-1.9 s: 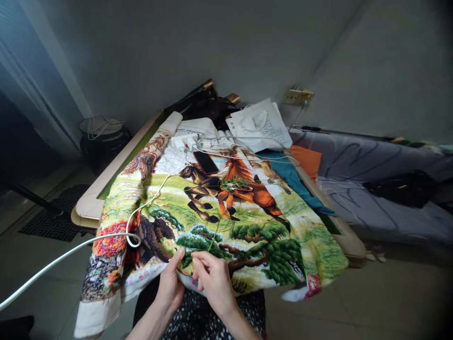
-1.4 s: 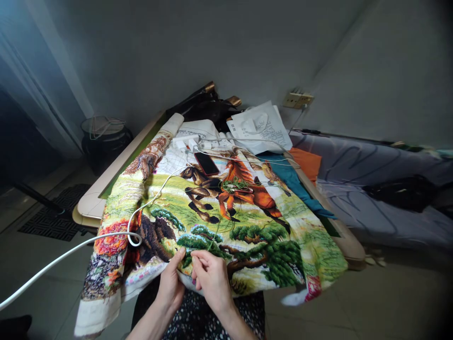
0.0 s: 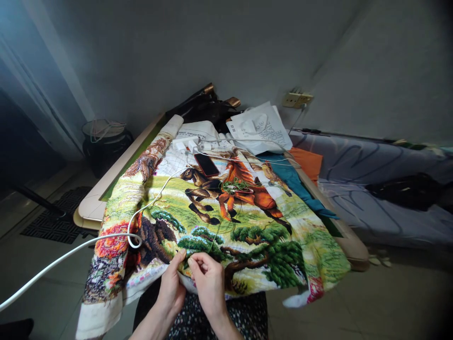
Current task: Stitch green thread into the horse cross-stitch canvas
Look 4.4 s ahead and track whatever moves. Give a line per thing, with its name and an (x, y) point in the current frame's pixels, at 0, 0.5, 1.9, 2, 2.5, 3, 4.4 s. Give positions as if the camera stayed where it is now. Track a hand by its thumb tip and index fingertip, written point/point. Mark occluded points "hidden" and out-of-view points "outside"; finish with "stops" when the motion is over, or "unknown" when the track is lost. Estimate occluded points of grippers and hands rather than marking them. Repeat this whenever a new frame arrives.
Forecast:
needle with green thread: (188, 258) (188, 257) (189, 257) (188, 254) (186, 243) (416, 197) (188, 259)
right hand: (191, 258)/(187, 264) (192, 257)/(187, 263) (190, 253)/(189, 259) (193, 248)/(196, 248) (190, 237)/(188, 246) (389, 192)/(399, 216) (190, 258)/(189, 264)

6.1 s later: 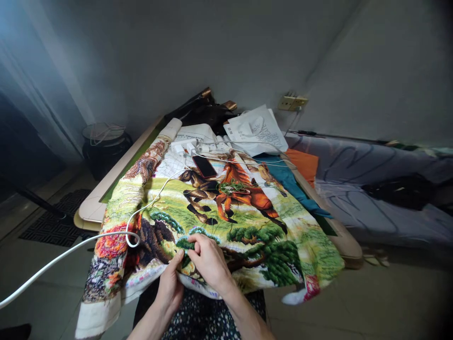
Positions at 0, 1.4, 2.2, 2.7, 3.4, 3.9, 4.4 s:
needle with green thread: (187, 245) hidden (192, 254) (188, 259) (188, 255) (199, 240) (298, 228)

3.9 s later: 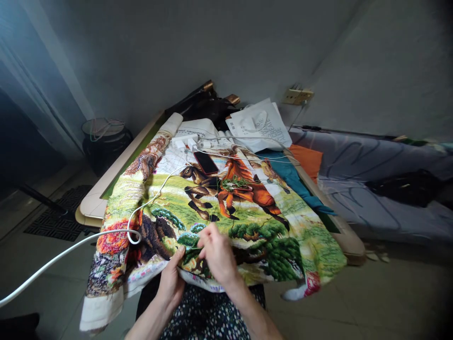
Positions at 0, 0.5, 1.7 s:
needle with green thread: (200, 236) (302, 225) (195, 249)
right hand: (202, 227)/(201, 236) (307, 227)/(306, 240) (199, 251)/(191, 251)

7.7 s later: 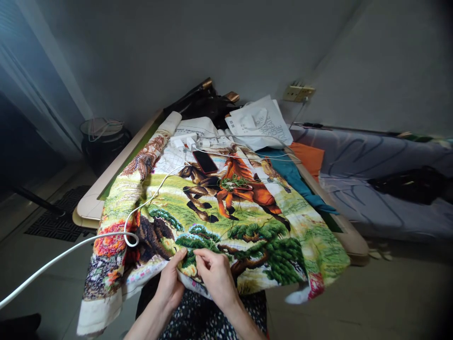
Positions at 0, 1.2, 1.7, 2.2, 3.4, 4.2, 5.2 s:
right hand: (199, 254)/(189, 253) (192, 260)/(189, 263) (192, 260)/(188, 261) (189, 258)/(188, 260) (189, 256)/(187, 260) (190, 253)/(189, 258) unknown

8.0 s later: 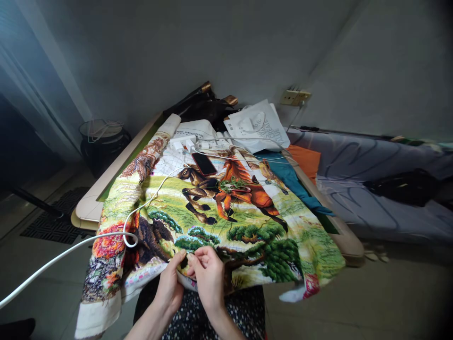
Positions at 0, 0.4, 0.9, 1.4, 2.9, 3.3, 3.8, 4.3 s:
needle with green thread: (188, 255) (187, 244) (208, 224) hidden (194, 253) (190, 259) stops
right hand: (191, 251)/(193, 256) (188, 245)/(190, 244) (208, 221)/(208, 231) unknown

